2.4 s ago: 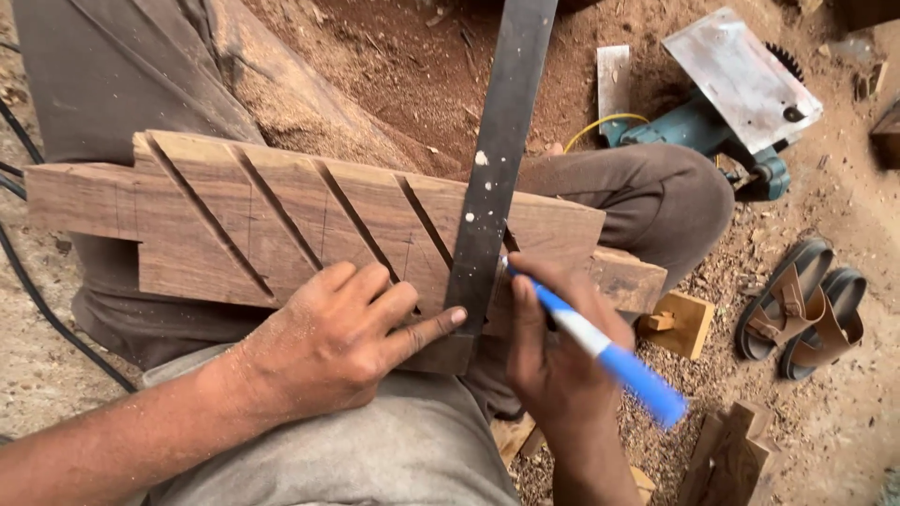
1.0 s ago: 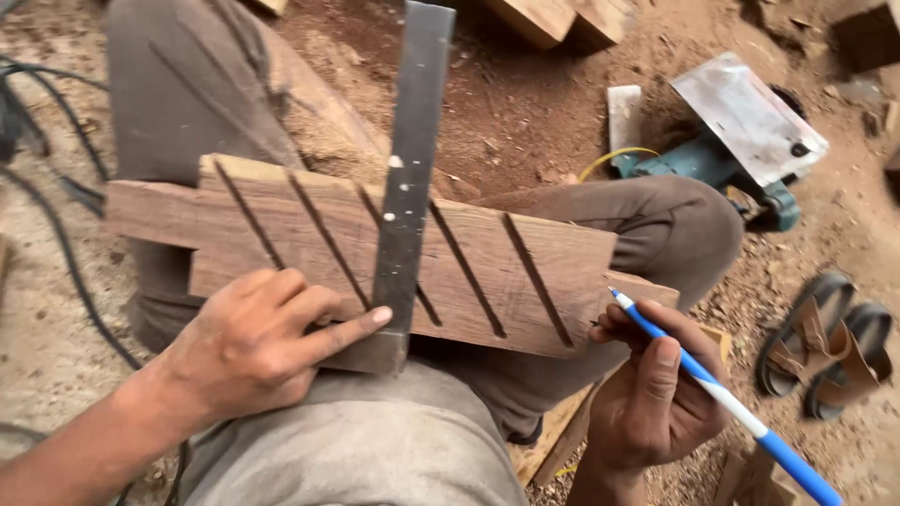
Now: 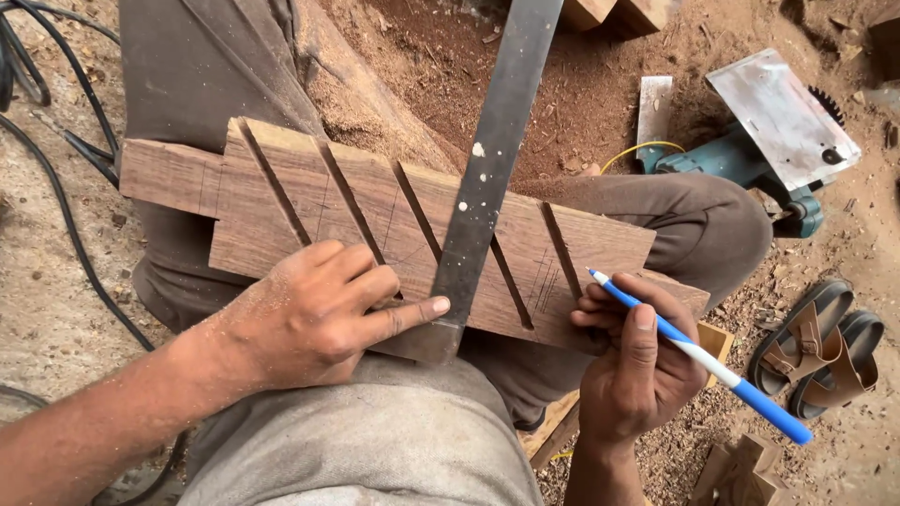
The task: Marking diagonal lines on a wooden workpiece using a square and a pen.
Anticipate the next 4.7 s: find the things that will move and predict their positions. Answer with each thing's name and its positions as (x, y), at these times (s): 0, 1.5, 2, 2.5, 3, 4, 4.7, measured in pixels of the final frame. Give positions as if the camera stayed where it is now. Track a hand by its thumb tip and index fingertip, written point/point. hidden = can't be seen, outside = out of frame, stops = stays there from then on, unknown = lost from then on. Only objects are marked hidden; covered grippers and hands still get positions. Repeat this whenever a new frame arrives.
blue and white pen: (699, 356) (651, 380) (552, 364) (540, 369) (755, 380) (555, 351) (582, 323)
right hand: (651, 307)/(630, 277) (611, 332)/(591, 292) (502, 304)/(502, 282) (492, 305)/(494, 286) (743, 348)/(719, 317) (497, 291)/(493, 276) (514, 271)/(512, 257)

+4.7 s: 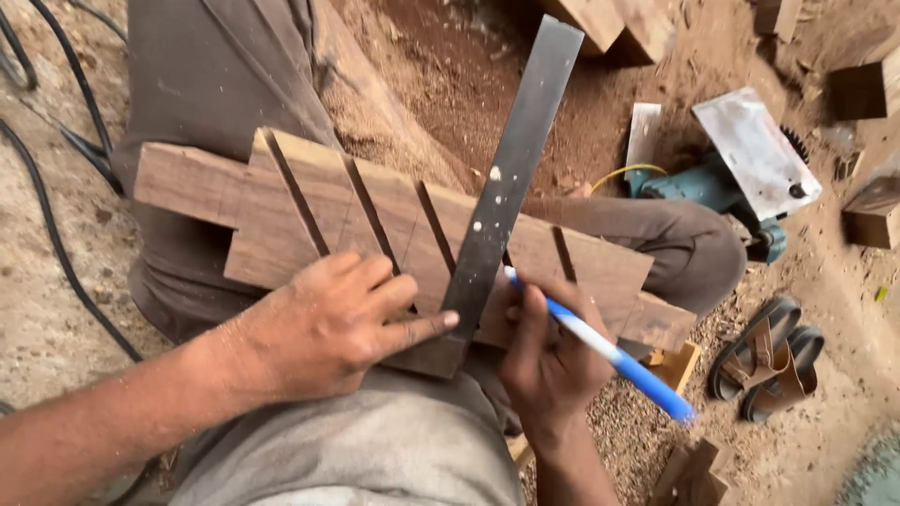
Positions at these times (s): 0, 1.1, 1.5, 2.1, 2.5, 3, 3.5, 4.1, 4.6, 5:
steel try square: (499, 204) (377, 193) (376, 180) (403, 187) (416, 182) stops
blue and white pen: (596, 342) (778, 322) (795, 302) (776, 282) (773, 286) (794, 306) (591, 408) (524, 362) (580, 354) (524, 349)
dark wooden board with diagonal grooves: (422, 250) (416, 257) (421, 251) (442, 250) stops
left hand: (388, 331)/(450, 320) (264, 330)/(335, 305) (267, 324)/(339, 304) (307, 314)/(371, 303) (325, 320)/(384, 302) (318, 318)/(388, 303) (319, 323)/(389, 306) (324, 327)/(389, 306) stops
right hand: (532, 290)/(530, 277) (765, 290)/(731, 264) (776, 273)/(735, 250) (772, 271)/(734, 248) (770, 268)/(730, 248) (788, 287)/(766, 265) (533, 355)/(514, 323) (465, 310)/(460, 287) (530, 306)/(518, 281) (467, 301)/(466, 279)

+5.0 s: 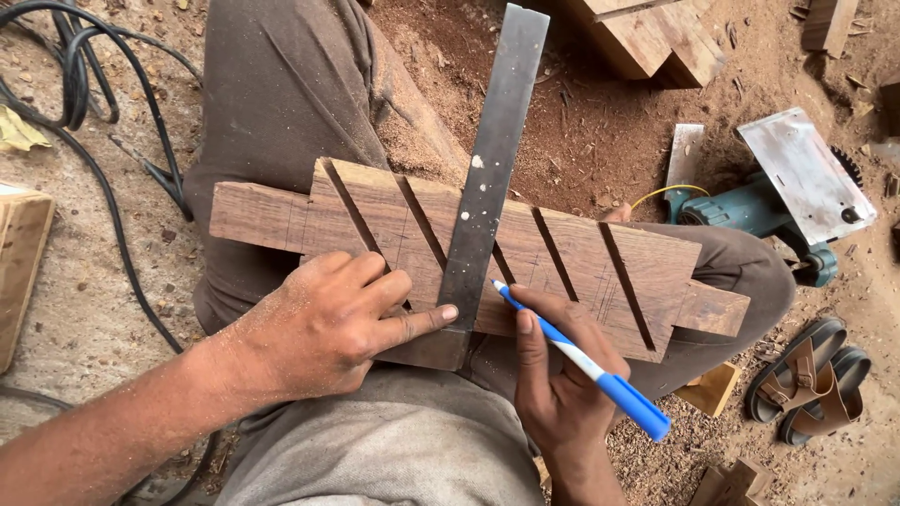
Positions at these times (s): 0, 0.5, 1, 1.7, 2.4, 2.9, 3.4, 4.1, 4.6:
steel try square: (482, 197) (480, 199) (480, 207) (453, 197) (478, 198) (479, 199) (478, 201) (478, 201) (477, 212)
blue and white pen: (579, 358) (558, 366) (564, 367) (675, 322) (659, 317) (639, 323) (563, 349) (544, 354) (554, 394)
left hand: (392, 329)/(449, 311) (387, 325)/(444, 312) (378, 325)/(440, 312) (350, 327)/(423, 314) (379, 330)/(447, 312) (377, 325)/(447, 310) (373, 325)/(445, 311) (368, 325)/(440, 317) (364, 337)/(438, 320)
right hand: (524, 311)/(523, 290) (506, 310)/(505, 291) (503, 319)/(502, 310) (648, 304)/(615, 287) (618, 297)/(592, 278) (589, 300)/(568, 281) (506, 301)/(507, 283) (502, 296)/(502, 279) (508, 339)/(505, 322)

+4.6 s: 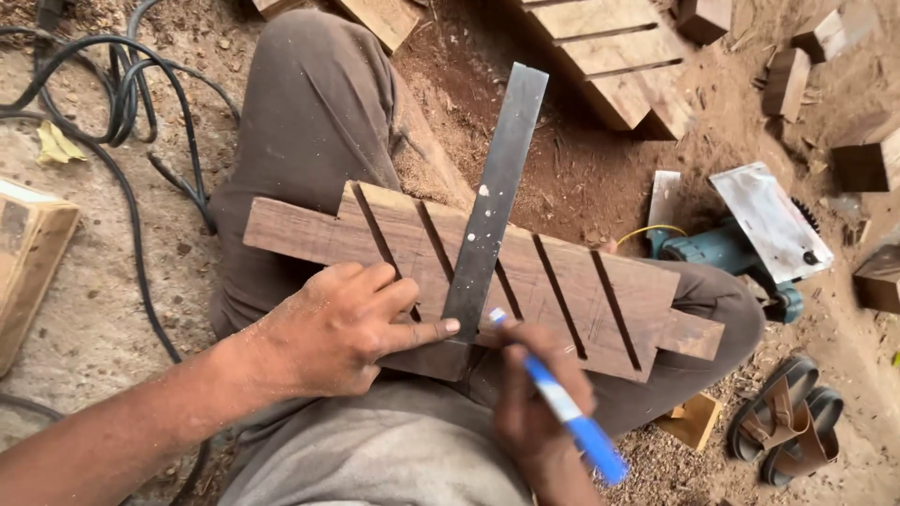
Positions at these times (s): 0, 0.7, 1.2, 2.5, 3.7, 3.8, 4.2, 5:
steel try square: (487, 228) (405, 203) (422, 205) (437, 204) stops
blue and white pen: (557, 395) (629, 350) (621, 358) (618, 351) (548, 333) (553, 333) (541, 338) (547, 340)
left hand: (378, 340)/(448, 325) (302, 308)/(374, 306) (321, 315)/(388, 305) (343, 315)/(410, 308) (336, 318)/(410, 304) (332, 326)/(408, 308) stops
right hand: (514, 343)/(511, 328) (585, 320)/(570, 301) (571, 323)/(563, 306) (567, 317)/(559, 301) (494, 305)/(489, 287) (498, 305)/(492, 289) (483, 306)/(480, 288) (491, 309)/(484, 293)

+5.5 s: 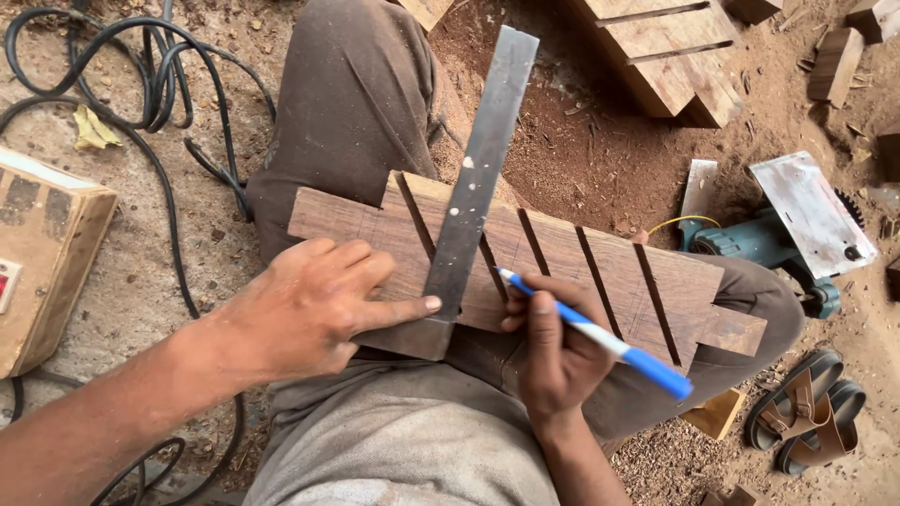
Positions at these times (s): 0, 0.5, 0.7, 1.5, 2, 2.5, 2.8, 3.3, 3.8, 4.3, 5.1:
steel try square: (471, 201) (421, 186) (443, 192) (474, 198) (475, 201) (474, 202) (474, 204) (471, 204) (470, 207) (320, 258) (304, 245)
blue and white pen: (592, 330) (629, 315) (619, 310) (571, 331) (555, 337) (526, 369) (528, 369) (556, 306) (530, 344) (705, 344) (592, 283)
dark wooden board with diagonal grooves: (536, 273) (536, 273) (536, 273) (536, 273) (536, 273) (536, 273) (536, 273) (536, 273) (536, 273) (526, 277) (535, 244)
left hand: (366, 306)/(431, 303) (323, 296)/(393, 294) (343, 292)/(401, 294) (360, 326)/(441, 303) (358, 323)/(440, 302) (363, 314)/(438, 303) (363, 304)/(435, 303) (353, 324)/(430, 308) (349, 321)/(431, 308) (301, 374)/(322, 341) (310, 339)/(315, 301)
right hand: (541, 298)/(533, 278) (591, 296)/(571, 284) (577, 290)/(556, 278) (512, 297)/(508, 285) (503, 293)/(500, 282) (481, 313)/(484, 307) (483, 314)/(485, 306) (499, 275)/(496, 267) (483, 297)/(487, 292) (693, 289)/(690, 266) (549, 331)/(597, 241)

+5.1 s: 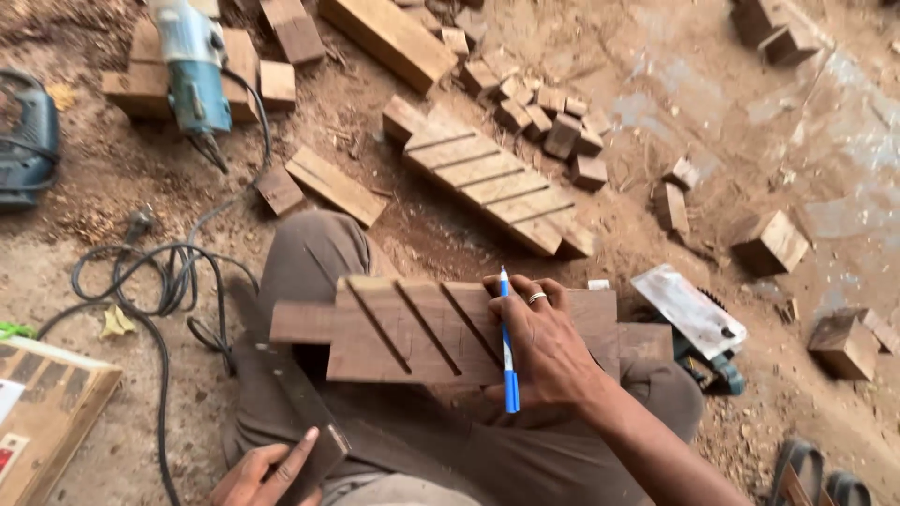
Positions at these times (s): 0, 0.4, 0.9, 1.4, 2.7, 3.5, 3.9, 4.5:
steel try square: (300, 401) (292, 360) (242, 297) stops
blue and white pen: (508, 342) (495, 268) (486, 276) (482, 279) (570, 281) (535, 315) (547, 298) (571, 289)
dark wooden board with diagonal grooves: (471, 333) (466, 243) (465, 255) (469, 257) (460, 245) (457, 252) (469, 241) (468, 252)
small light wooden plank: (336, 187) (336, 187) (336, 187) (284, 206) (307, 202) stops
small dark wooden block: (278, 190) (278, 190) (278, 190) (246, 235) (252, 228) stops
left hand: (306, 483)/(307, 437) (307, 446)/(327, 418) (366, 263)/(352, 259) (354, 210)/(333, 201) (385, 168)/(367, 168) (424, 173)/(406, 167) (421, 169)/(405, 153) (392, 167)/(388, 163)
right hand: (493, 395)/(496, 307) (462, 294)/(500, 247) (458, 305)/(489, 259) (461, 300)/(489, 258) (561, 274)/(574, 278) (528, 324)/(562, 297) (530, 312)/(562, 285) (565, 283)/(569, 311)

